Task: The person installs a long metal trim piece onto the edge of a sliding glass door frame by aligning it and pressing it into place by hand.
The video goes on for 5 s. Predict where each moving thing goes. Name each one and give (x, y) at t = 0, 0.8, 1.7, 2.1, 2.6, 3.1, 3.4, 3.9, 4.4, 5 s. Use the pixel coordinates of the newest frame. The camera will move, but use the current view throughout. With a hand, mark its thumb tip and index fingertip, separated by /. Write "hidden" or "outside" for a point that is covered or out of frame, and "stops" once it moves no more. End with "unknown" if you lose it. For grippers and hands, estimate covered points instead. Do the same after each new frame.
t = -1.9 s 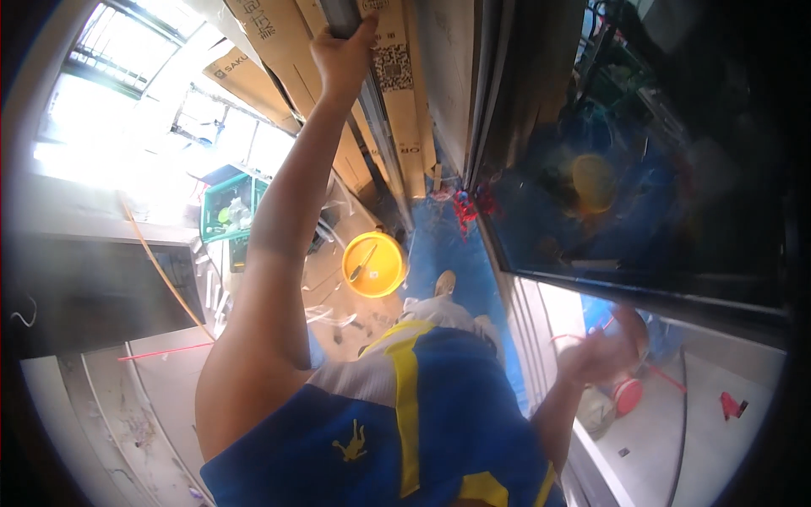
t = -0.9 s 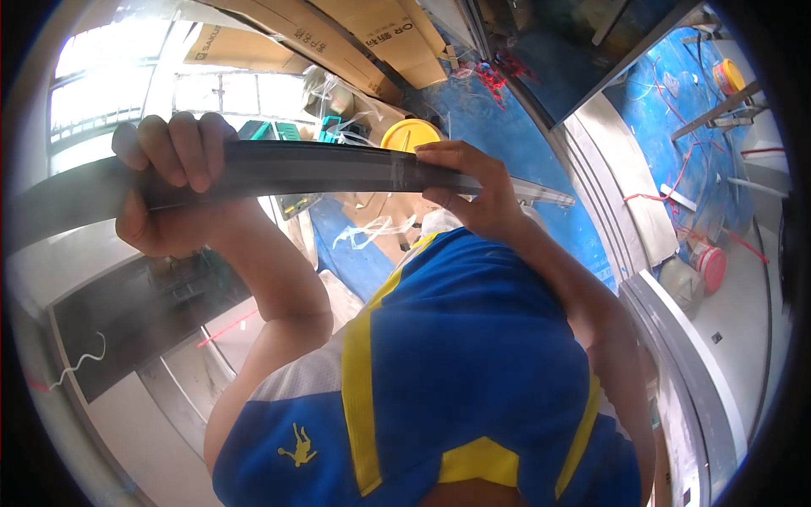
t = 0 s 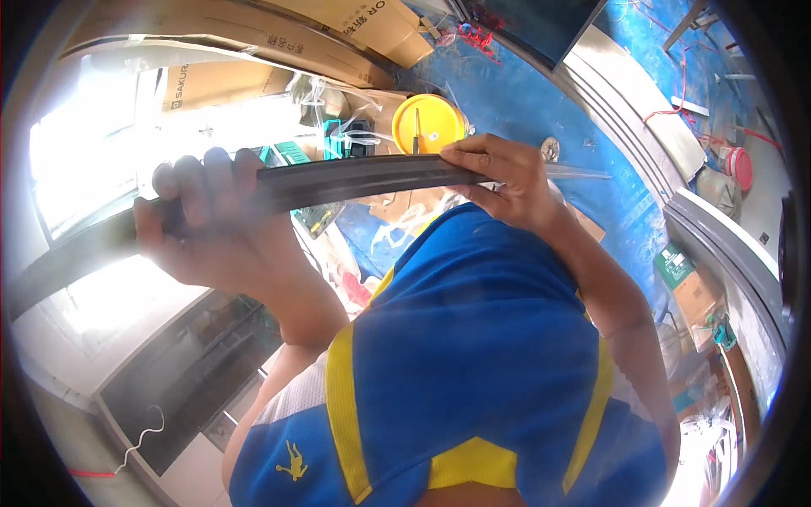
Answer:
long dark metal trim piece: (367, 175) (402, 174) (406, 196) (405, 198) (410, 184) (414, 173) (383, 154) (385, 161) (409, 228) (349, 224)
small strip of clear tape: (421, 170) (439, 171) (449, 182) (469, 174) (463, 166) (463, 124) (474, 121) (477, 109) (463, 76) (447, 34)
left hand: (139, 218)/(163, 202) (137, 249)/(152, 221) (165, 241)/(186, 221) (178, 272)/(195, 247) (189, 253)/(209, 227) (208, 281)/(200, 233) (153, 267)/(201, 191) (159, 317)/(189, 209) (210, 347)/(252, 349) (242, 372)/(261, 293)
right hand: (457, 184)/(453, 157) (473, 197)/(473, 178) (475, 200)/(478, 191) (470, 176)/(474, 166) (468, 169)/(482, 165) (468, 103)/(473, 99) (464, 91)/(466, 90) (472, 73)/(478, 75) (472, 54)/(469, 51) (453, 48)/(449, 30)

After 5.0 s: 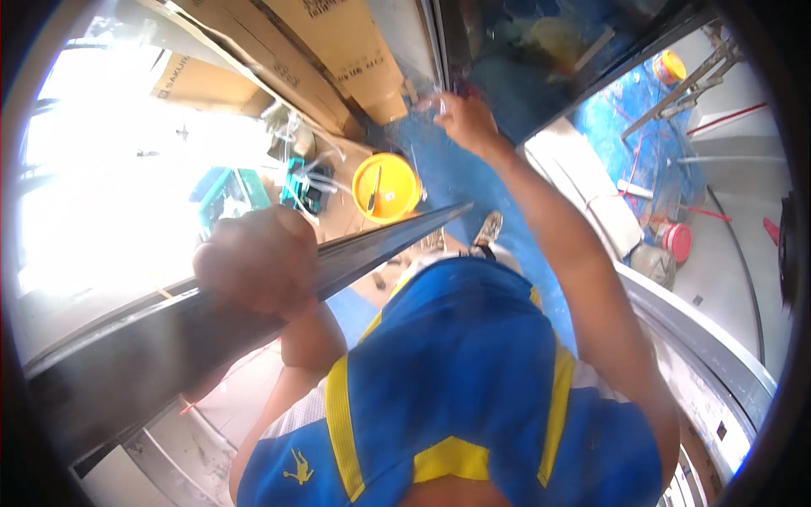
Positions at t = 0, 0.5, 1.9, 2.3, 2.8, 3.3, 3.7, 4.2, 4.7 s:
long dark metal trim piece: (348, 257) (280, 55) hidden hidden hidden hidden (342, 147) (355, 206) (462, 226)
shorter dark metal trim piece: hidden hidden outside outside (405, 7) stops
left hand: (218, 377)/(260, 301) (341, 185)/(370, 136) outside outside unknown
right hand: (435, 120)/(436, 103) (347, 140)/(301, 44) outside outside outside (427, 61)/(447, 14) (370, 174)/(373, 136) (512, 183)/(493, 192) (693, 168)/(671, 170)

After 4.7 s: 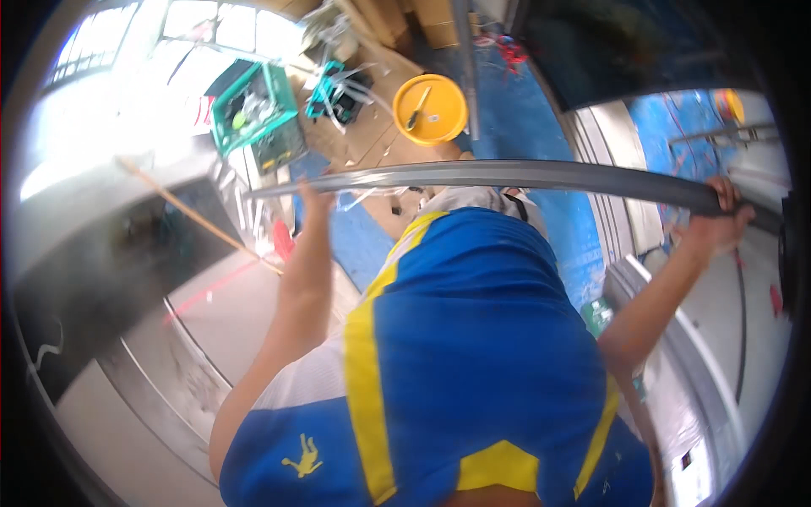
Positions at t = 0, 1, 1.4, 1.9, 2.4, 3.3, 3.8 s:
long dark metal trim piece: (520, 174) (686, 154) (722, 176) (752, 198) (756, 201) (755, 208) (719, 183)
long clear protective film: hidden hidden (722, 176) (752, 198) (756, 201) (755, 208) hidden
left hand: (312, 172)/(327, 167) (705, 82)/(716, 70) unknown
right hand: (748, 215)/(731, 206) (761, 199)/(750, 137) (753, 194)/(743, 150) (753, 192)/(743, 145) (754, 190)/(745, 145) (753, 189)/(745, 152) (746, 196)/(736, 151)

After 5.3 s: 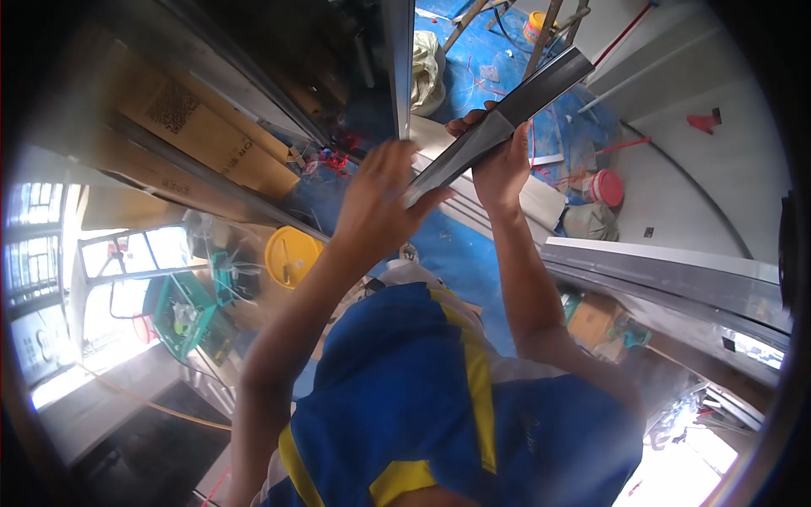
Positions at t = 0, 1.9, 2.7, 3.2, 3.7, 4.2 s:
long dark metal trim piece: (424, 186) (183, 359) (242, 356) (344, 325) (352, 311) (337, 304)
long clear protective film: (450, 162) (218, 315) (308, 354) (293, 342) (266, 352) hidden
left hand: (437, 185)/(423, 149) (222, 336)/(203, 329) (290, 403)/(279, 398) (303, 326)/(305, 332) (266, 370)/(262, 380) (326, 315)/(317, 328)

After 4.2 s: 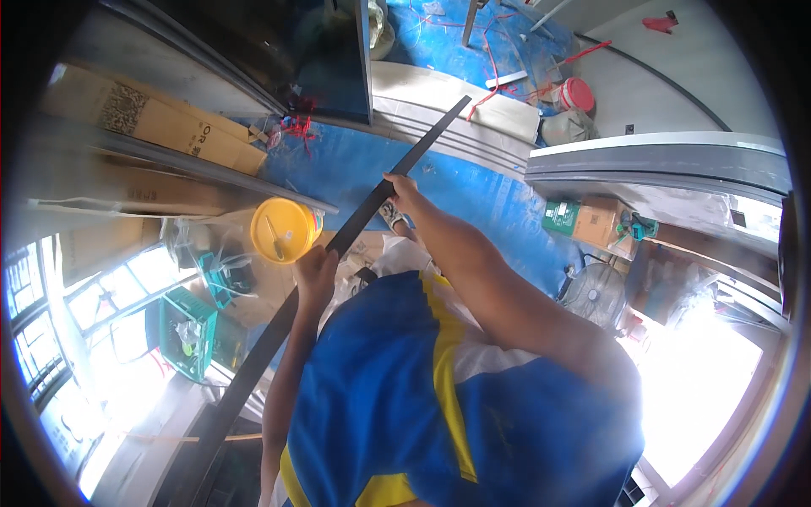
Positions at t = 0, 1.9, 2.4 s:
long dark metal trim piece: (340, 245) (304, 217) (313, 231)
long clear protective film: hidden (254, 481) (282, 366)
left hand: (333, 252)/(326, 270) outside (261, 392)/(243, 373)
right hand: (385, 173)/(388, 176) (325, 208)/(322, 203) (343, 208)/(340, 199)

